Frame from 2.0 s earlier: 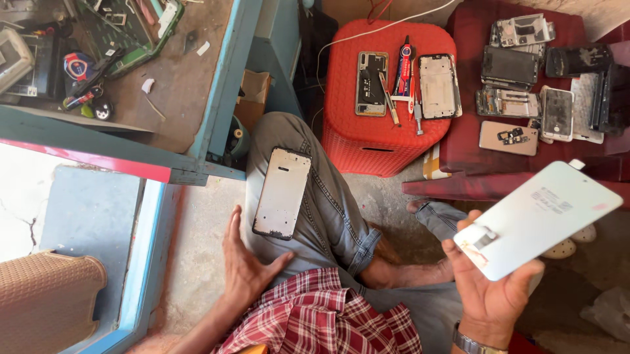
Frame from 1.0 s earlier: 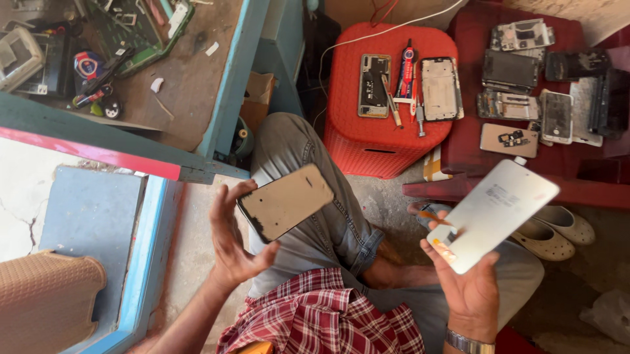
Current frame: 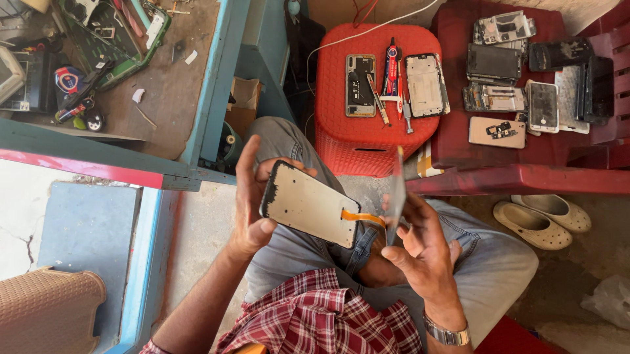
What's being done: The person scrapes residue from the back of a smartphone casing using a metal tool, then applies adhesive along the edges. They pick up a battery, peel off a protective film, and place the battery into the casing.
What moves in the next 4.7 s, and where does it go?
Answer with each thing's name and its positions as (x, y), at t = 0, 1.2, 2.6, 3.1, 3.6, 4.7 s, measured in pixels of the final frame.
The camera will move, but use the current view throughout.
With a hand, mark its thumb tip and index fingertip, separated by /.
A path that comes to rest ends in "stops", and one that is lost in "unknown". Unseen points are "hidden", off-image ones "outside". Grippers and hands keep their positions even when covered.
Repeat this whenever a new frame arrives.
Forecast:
silver phone frame with black rim: (310, 205) (326, 213) (297, 221) (292, 223) hidden hidden
replacement phone screen, black front and white back: (397, 197) (361, 204) (336, 221) (334, 225) (317, 211) (338, 221)
left hand: (274, 222)/(256, 136) (299, 235)/(279, 142) (302, 255)/(317, 176) (294, 256)/(318, 180) (254, 224)/(291, 161) (300, 206)/(310, 198)
right hand: (387, 252)/(407, 194) (371, 258)/(392, 188) (350, 264)/(389, 195) (345, 267)/(390, 194) (383, 241)/(371, 224) (385, 245)/(380, 231)

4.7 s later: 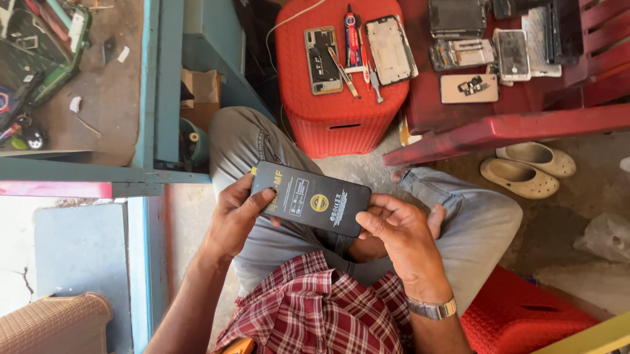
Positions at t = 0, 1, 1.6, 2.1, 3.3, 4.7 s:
replacement phone screen, black front and white back: (311, 200) (313, 198) (313, 201) (320, 202) (327, 204) (329, 210)
left hand: (270, 191)/(280, 181) (272, 190)/(284, 169) (274, 195)/(282, 187) (279, 198)/(286, 188) (276, 198)/(289, 196) (270, 195)/(290, 199)
right hand: (361, 215)/(356, 203) (362, 211)/(358, 209) (365, 210)/(360, 204) (374, 209)/(370, 202) (385, 212)/(380, 208) (388, 218)/(381, 219)

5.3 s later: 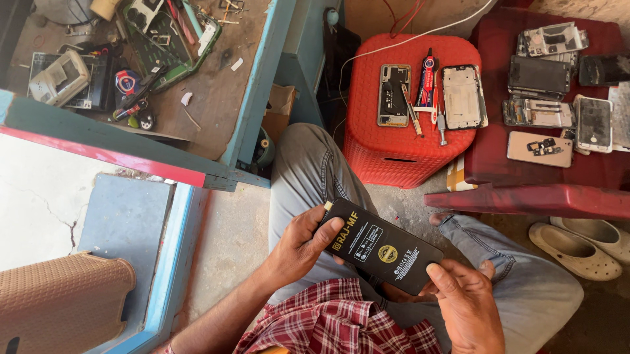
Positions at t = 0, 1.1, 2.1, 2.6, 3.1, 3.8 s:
replacement phone screen, black front and white back: (381, 247) (362, 257) (362, 259) (363, 259) (360, 249) (360, 234)
left hand: (338, 221)/(349, 226) (346, 221)/(350, 209) (345, 222)/(351, 210) (346, 227)/(353, 214) (340, 214)/(343, 204) (329, 199)/(333, 197)
right hand: (436, 270)/(424, 271) (387, 308)/(382, 311) (385, 309)/(382, 312) (385, 309)/(381, 309) (386, 298)/(384, 296) (393, 274)/(393, 284)

